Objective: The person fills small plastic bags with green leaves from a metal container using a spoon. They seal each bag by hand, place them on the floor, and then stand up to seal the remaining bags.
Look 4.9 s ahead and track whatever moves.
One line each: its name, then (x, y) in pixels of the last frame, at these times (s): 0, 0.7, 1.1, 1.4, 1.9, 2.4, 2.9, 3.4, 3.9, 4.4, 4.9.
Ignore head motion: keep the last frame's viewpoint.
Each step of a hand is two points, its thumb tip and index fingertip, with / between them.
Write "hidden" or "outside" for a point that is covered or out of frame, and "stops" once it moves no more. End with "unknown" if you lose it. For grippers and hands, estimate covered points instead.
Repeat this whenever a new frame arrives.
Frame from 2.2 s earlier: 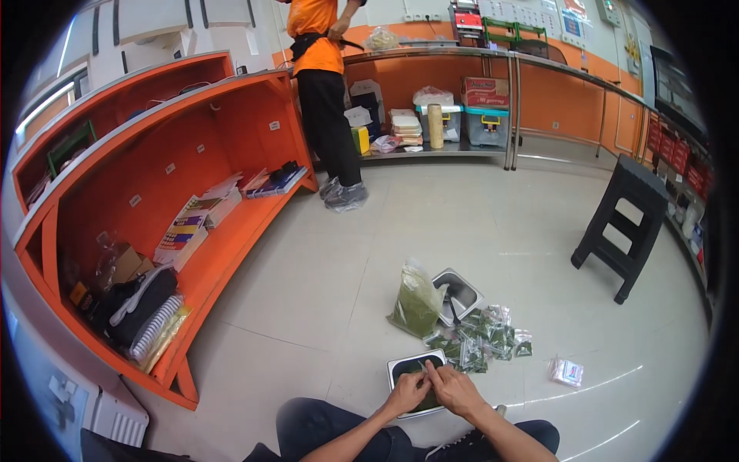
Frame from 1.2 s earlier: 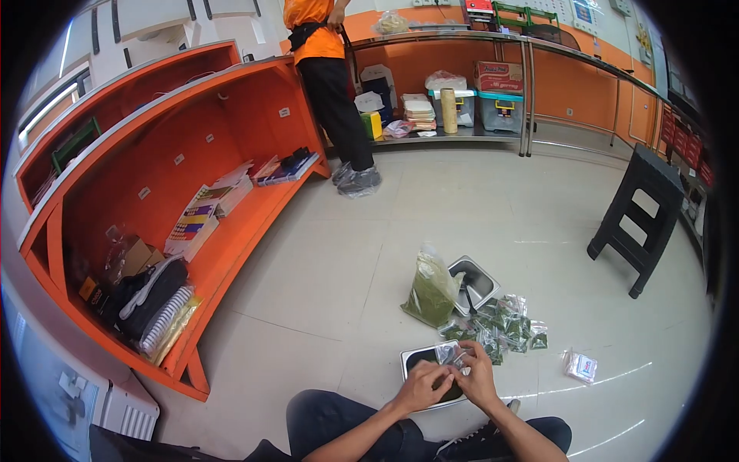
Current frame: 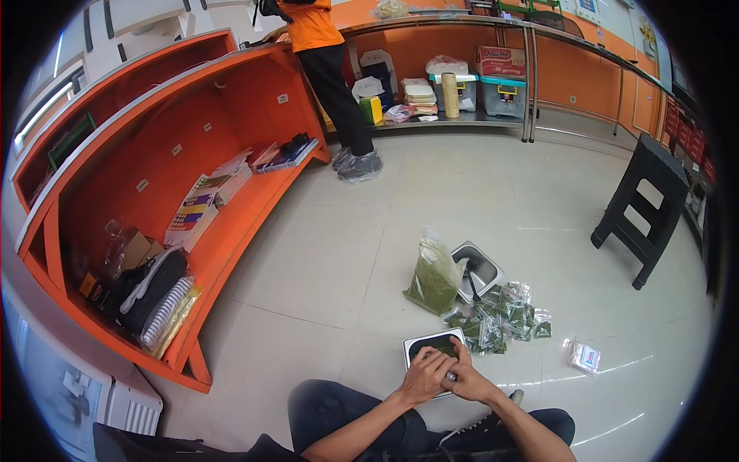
small clear zip bag: (449, 375) (404, 341) (397, 338) (402, 344) (403, 351) (406, 350) (413, 353) (401, 347) stops
black spoon: hidden (445, 366) (441, 365) (436, 361) (439, 361) (443, 359) (449, 361) (465, 350) stops
left hand: (449, 378)/(453, 361) (422, 332)/(415, 334) (415, 331)/(410, 335) (419, 337)/(417, 340) (422, 338)/(420, 342) (423, 338)/(424, 340) (428, 340)/(428, 342) (416, 333)/(420, 337) stops
right hand: (440, 381)/(441, 374) (467, 375)/(476, 345) (465, 379)/(464, 364) (460, 369)/(456, 362) (460, 366)/(461, 364) (459, 367)/(464, 366) (459, 363)/(460, 362) (479, 349)/(477, 356) stops

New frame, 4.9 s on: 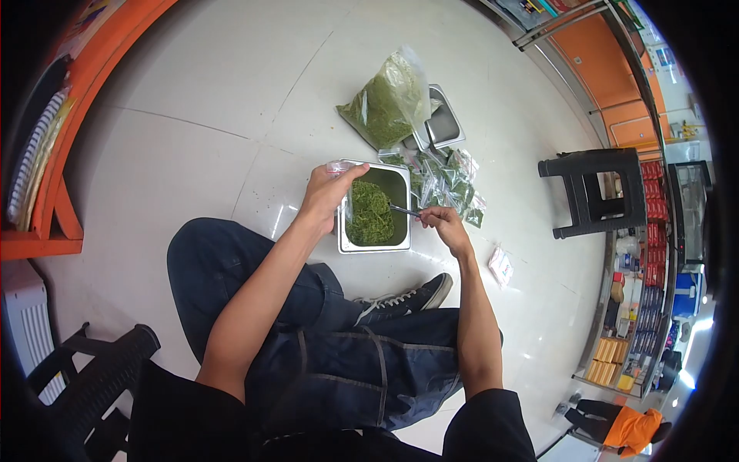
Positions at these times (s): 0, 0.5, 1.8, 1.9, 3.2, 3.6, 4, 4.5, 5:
small clear zip bag: (343, 177) (324, 179) (308, 172) (312, 173) (329, 173) (397, 195) (643, 345) (332, 173) (336, 176)
square metal container of green leaves: (374, 208) (368, 207) (352, 202) (354, 207) (366, 208) (419, 229) (610, 336) (371, 208) (373, 210)
left hand: (367, 168)/(366, 172) (345, 162)/(347, 165) (330, 158)/(331, 159) (334, 162)/(335, 161) (353, 171)/(348, 169) (445, 231)/(444, 228) (590, 456)/(595, 448) (355, 167)/(351, 169) (360, 170)/(353, 174)
right hand: (424, 217)/(417, 218) (420, 217)/(413, 217) (399, 215)/(407, 204) (412, 207)/(423, 192) outside outside (617, 455)/(605, 459) outside outside

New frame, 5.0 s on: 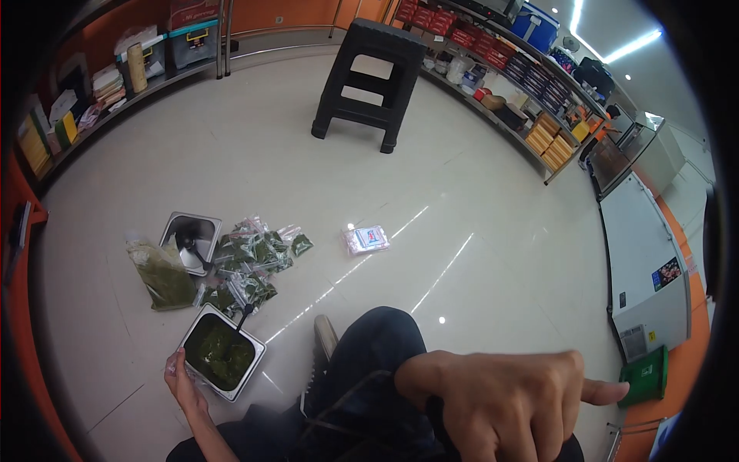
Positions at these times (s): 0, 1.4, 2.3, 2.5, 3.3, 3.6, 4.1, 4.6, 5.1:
small clear zip bag: (177, 368) (175, 363) (173, 364) (174, 363) (176, 365) (177, 365) (177, 363) (182, 354) (202, 352)
black spoon: (241, 321) (241, 321) (241, 321) (241, 321) (241, 321) (239, 342) (234, 313) (230, 302) (230, 319)
left hand: (180, 350)/(183, 354) (178, 347)/(182, 345) (176, 348)/(181, 347) (178, 348)/(182, 345) (175, 346)/(181, 350) (174, 344)/(181, 347) (174, 346)/(180, 348) (189, 353)/(175, 353) (212, 358)/(193, 348)
right hand: (608, 419)/(535, 439) (413, 367)/(417, 347) (449, 248)/(454, 233) (367, 343)/(371, 319) (234, 331)/(225, 311) (245, 338)/(239, 332) (241, 317)/(241, 311) (237, 303)/(241, 300) (236, 314)/(238, 310)

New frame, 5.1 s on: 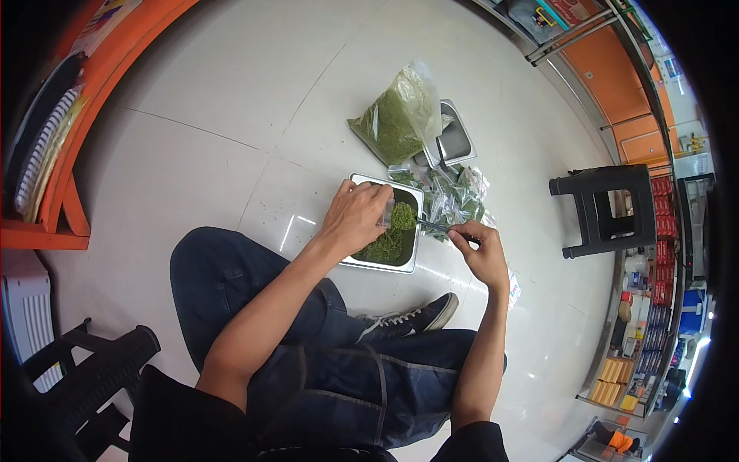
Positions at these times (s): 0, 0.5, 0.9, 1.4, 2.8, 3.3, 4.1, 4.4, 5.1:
small clear zip bag: (386, 214) (397, 225) (395, 224) (387, 216) (397, 220) (400, 222) (394, 230) (388, 227) (396, 224)
black spoon: (427, 224) (423, 229) (425, 229) (425, 224) (396, 254) stops
left hand: (383, 226)/(386, 202) (384, 236)/(392, 212) (401, 239)/(399, 216) (403, 229)/(393, 206) (406, 205)/(410, 196) (411, 210)/(412, 206) (414, 226)/(415, 223) (407, 223)/(411, 218) (412, 218)/(415, 217)
right hand: (451, 234)/(452, 232) (444, 236)/(445, 234) (448, 237)/(442, 230) (456, 237)/(455, 228) (436, 221)/(434, 217) (438, 219)/(436, 218) (428, 231)/(430, 226) (425, 231)/(428, 224) (440, 227)/(444, 226)

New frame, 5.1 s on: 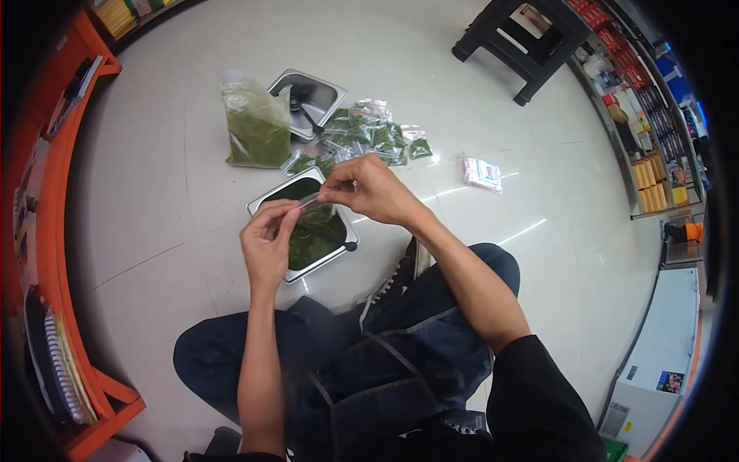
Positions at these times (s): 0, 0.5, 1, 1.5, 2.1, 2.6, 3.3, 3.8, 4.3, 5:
small clear zip bag: (314, 213) (375, 125) (388, 139) (405, 150) stops
small clear zip bag: hidden hidden hidden hidden hidden hidden (483, 159) (321, 198) (313, 197) (291, 212)
left hand: (295, 211)/(298, 207) (289, 206)/(289, 198) (269, 203)/(284, 213) (277, 203)/(272, 192) (255, 199)/(272, 197) (248, 202)/(267, 194) (253, 202)/(272, 194) (282, 209)/(307, 198) (294, 212)/(300, 208) (308, 218)/(308, 222)
right hand: (323, 197)/(329, 192) (411, 119)/(408, 118) (401, 143)/(399, 139) (456, 176)/(463, 157) (472, 169)/(475, 162) (474, 168)/(477, 161) (472, 148)/(479, 147) (342, 171)/(340, 172) (334, 163)/(342, 146) (316, 222)/(311, 215)

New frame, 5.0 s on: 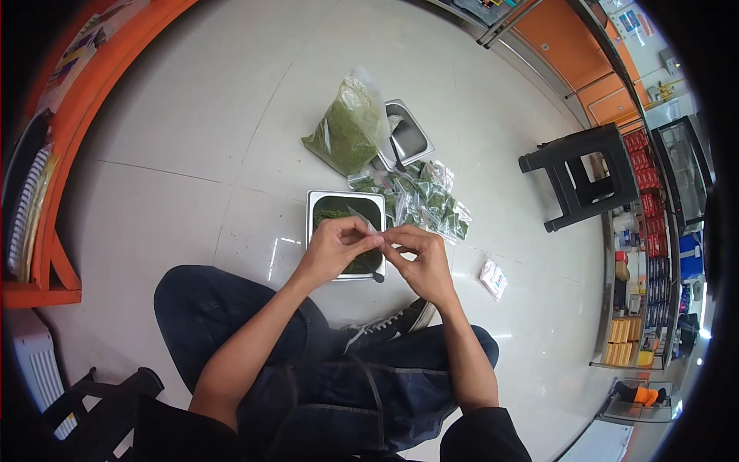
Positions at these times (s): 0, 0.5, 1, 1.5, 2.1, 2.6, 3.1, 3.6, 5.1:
small clear zip bag: (366, 225) (374, 230) (373, 227) (392, 235) (381, 235) (318, 197) (311, 215) (325, 219) (326, 217)
black spoon: (374, 271) (374, 271) (374, 271) (374, 271) (374, 271) (374, 271) (366, 227) (372, 226) (363, 237)
left hand: (378, 239)/(373, 241) (378, 242)/(376, 244) (367, 234)/(364, 246) (382, 265)/(387, 221) (372, 257)/(370, 248) (336, 194)/(322, 199) (338, 206)/(329, 218) (355, 213)/(345, 217) (357, 214)/(344, 217)
right hand: (384, 245)/(382, 237) (383, 246)/(386, 244) (384, 247)/(381, 238) (384, 244)/(388, 232) (371, 263)/(362, 258) (385, 224)/(382, 221) (387, 237)/(386, 235) (376, 244)/(376, 246) (377, 246)/(375, 241)

